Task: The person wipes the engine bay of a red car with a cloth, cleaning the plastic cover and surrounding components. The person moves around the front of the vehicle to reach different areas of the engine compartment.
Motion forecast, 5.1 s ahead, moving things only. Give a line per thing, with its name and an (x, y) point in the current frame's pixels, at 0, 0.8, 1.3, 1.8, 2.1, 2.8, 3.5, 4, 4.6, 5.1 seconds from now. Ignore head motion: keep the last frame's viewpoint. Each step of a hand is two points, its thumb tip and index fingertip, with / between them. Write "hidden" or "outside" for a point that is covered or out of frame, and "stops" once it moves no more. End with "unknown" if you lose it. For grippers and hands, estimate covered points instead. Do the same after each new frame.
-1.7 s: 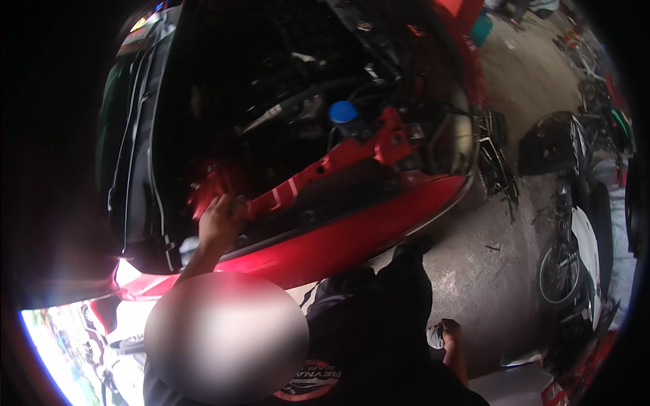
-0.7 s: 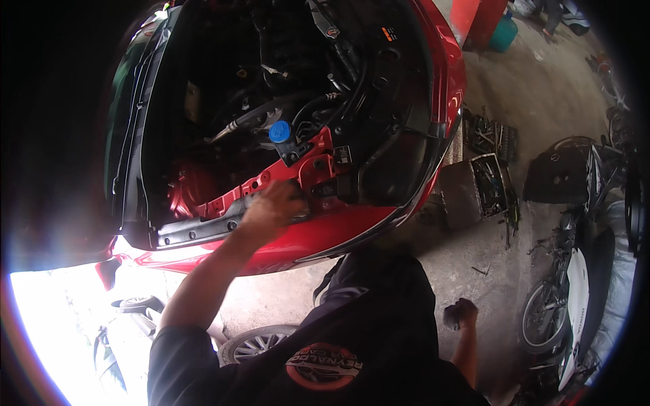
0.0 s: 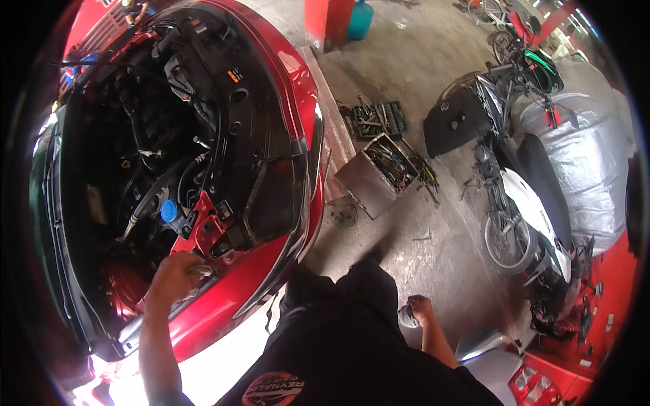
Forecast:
large grey wiping cloth: (201, 272) (357, 195) (384, 154) (392, 103) (324, 16) (238, 107) (236, 98) (257, 101) (249, 87) (219, 93)
small crumpled grey rag: (408, 316) (477, 252) (478, 208) (474, 165) (433, 114) (347, 27) outside (176, 39) stops
left hand: (198, 279)/(203, 268) (359, 185)/(354, 182) (367, 135)/(369, 132) (363, 90)/(374, 86) (304, 14)/(309, 5) (225, 102)/(223, 108) (229, 98)/(228, 101) (252, 101)/(241, 108) (240, 91)/(230, 98) (218, 85)/(207, 94)
right hand: (408, 301)/(408, 300) (476, 238)/(475, 238) (460, 228)/(459, 225) (474, 150)/(469, 154) (431, 98)/(430, 102) (403, 43)/(404, 46) outside (177, 35)/(168, 39) stops

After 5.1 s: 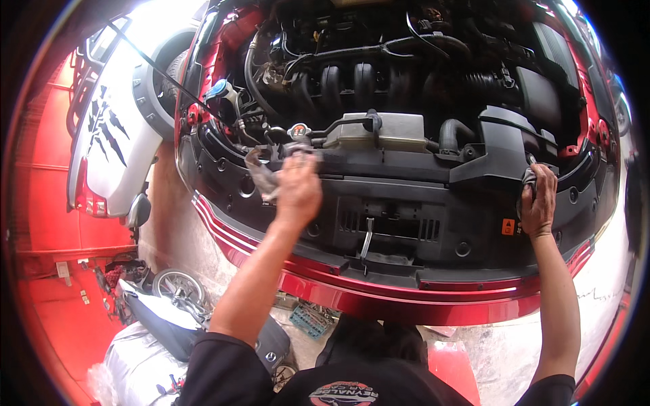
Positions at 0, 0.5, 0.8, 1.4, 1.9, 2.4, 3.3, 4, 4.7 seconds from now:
large grey wiping cloth: (276, 167) (339, 158) (328, 174) (300, 192) (296, 189) (310, 191) (232, 164) (220, 143) (211, 135)
small crumpled grey rag: (530, 181) (533, 184) (529, 179) (531, 179) (531, 183) (535, 179) (537, 183) stops
left hand: (313, 176)/(318, 157) (349, 178)/(361, 158) (340, 171)/(343, 158) (278, 151)/(278, 140) (274, 163)/(275, 156) (292, 187)/(301, 171) (229, 159)/(237, 142) (228, 146)/(229, 134) (222, 128)/(212, 120)
right hand: (532, 186)/(537, 164) (533, 187)/(538, 166) (528, 185)/(533, 164) (531, 186)/(536, 165) (531, 188)/(536, 168) (533, 185)/(538, 165) (539, 192)/(543, 171) stops

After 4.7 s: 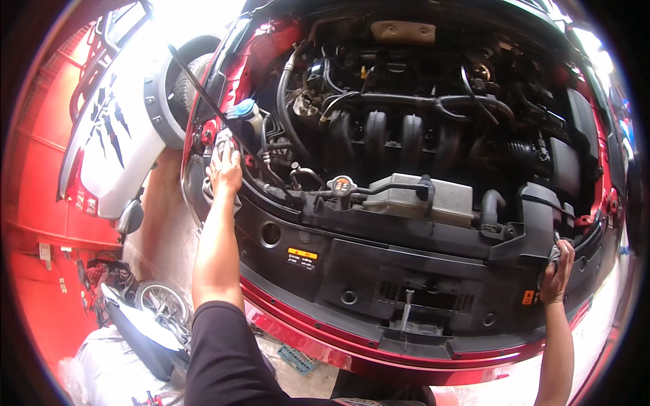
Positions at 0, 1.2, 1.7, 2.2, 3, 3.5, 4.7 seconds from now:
large grey wiping cloth: (223, 162) (369, 247) (425, 245) (450, 245) (534, 284) (517, 309) (524, 292)
small crumpled grey rag: (555, 254) outside outside (542, 394) (623, 231) (604, 228) (602, 231)
left hand: (238, 157)/(226, 145) (444, 252)/(442, 245) (437, 264)/(443, 234) (456, 272)/(444, 253) (543, 296)/(536, 282) (531, 288)/(511, 308) (529, 287)/(524, 285)
right hand: (552, 262)/(560, 242) outside outside (548, 390)/(551, 387) (629, 228)/(627, 220) (604, 232)/(605, 223) (604, 239)/(606, 230)

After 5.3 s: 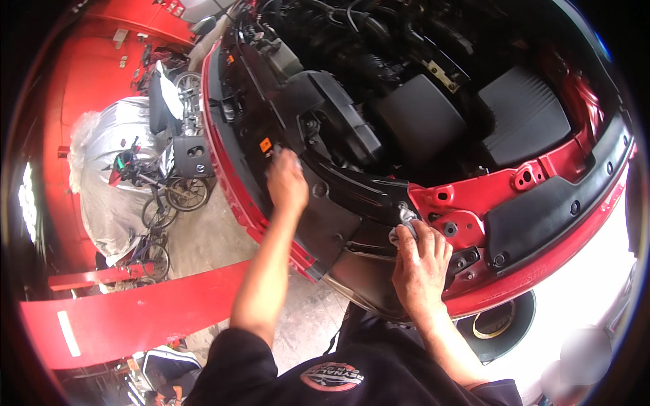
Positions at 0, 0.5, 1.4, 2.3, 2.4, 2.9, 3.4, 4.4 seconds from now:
large grey wiping cloth: (281, 158) (313, 196) hidden (215, 103) (222, 104) (224, 106) (224, 103) (229, 119)
small crumpled grey rag: (403, 226) (406, 224) (404, 222) (421, 235) (423, 237) (427, 241) (425, 238) (421, 232)
left hand: (292, 165)/(290, 153) (331, 210)/(327, 193) (327, 195)/(325, 186) (236, 106)/(230, 100) (237, 111)/(232, 104) (239, 107)/(235, 107) (244, 103)/(235, 92) (224, 99)/(223, 99)
right hand: (403, 251)/(403, 230) (407, 243)/(405, 226) (405, 240)/(399, 229) (424, 250)/(424, 232) (424, 249)/(426, 230) (425, 252)/(434, 235) (424, 252)/(431, 233) (419, 249)/(425, 228)

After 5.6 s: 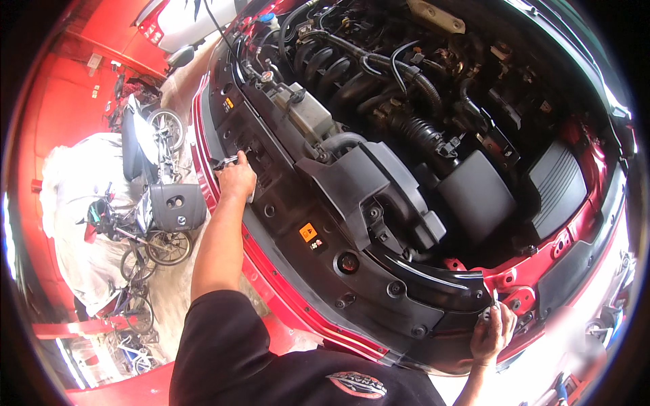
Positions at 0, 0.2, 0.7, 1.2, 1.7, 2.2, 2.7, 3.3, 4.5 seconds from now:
large grey wiping cloth: (242, 183) (253, 198) (227, 170) (228, 170) (219, 155) (211, 169) (243, 205) (273, 227) hidden
small crumpled grey rag: (489, 311) (488, 312) (491, 310) (490, 309) (491, 310) (491, 309) (492, 308) (490, 305) (473, 310)
left hand: (245, 172)/(236, 154) (245, 173)/(242, 170) (247, 182)/(239, 168) (256, 172)/(240, 161) (223, 152)/(221, 132) (214, 147)/(207, 143) (246, 186)/(242, 177) (277, 241)/(276, 231) (258, 238)/(254, 231)
right hand: (486, 320)/(496, 306) (486, 320)/(496, 306) (489, 319)/(499, 306) (487, 320)/(498, 305) (489, 319)/(499, 304) (491, 316)/(498, 304) (492, 316)/(498, 304) (486, 319)/(496, 303) (468, 325)/(475, 313)

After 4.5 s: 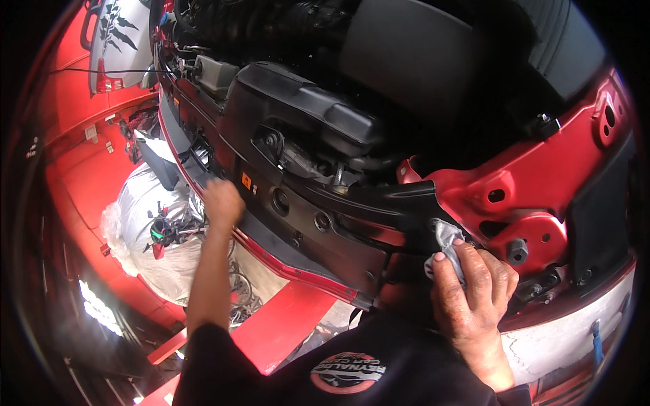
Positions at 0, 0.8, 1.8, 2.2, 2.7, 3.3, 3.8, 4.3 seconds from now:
large grey wiping cloth: hidden (305, 263) (261, 214) (290, 232) (287, 243) (206, 164) (250, 209) (325, 275)
small crumpled grey rag: (445, 250) (436, 255) (424, 260) (426, 255) (427, 258) (452, 256) (491, 320) (550, 276)
left hand: (235, 197)/(230, 193) (298, 257)/(293, 249) (268, 216)/(249, 196) (292, 234)/(281, 230) (294, 250)/(288, 239) (214, 169)/(210, 162) (256, 203)/(240, 189) (306, 260)/(292, 248)
right hand: (443, 272)/(442, 258) (431, 283)/(439, 265) (432, 288)/(423, 272) (430, 289)/(426, 266) (427, 295)/(427, 270) (457, 271)/(448, 260) (492, 321)/(493, 317) (547, 291)/(564, 264)

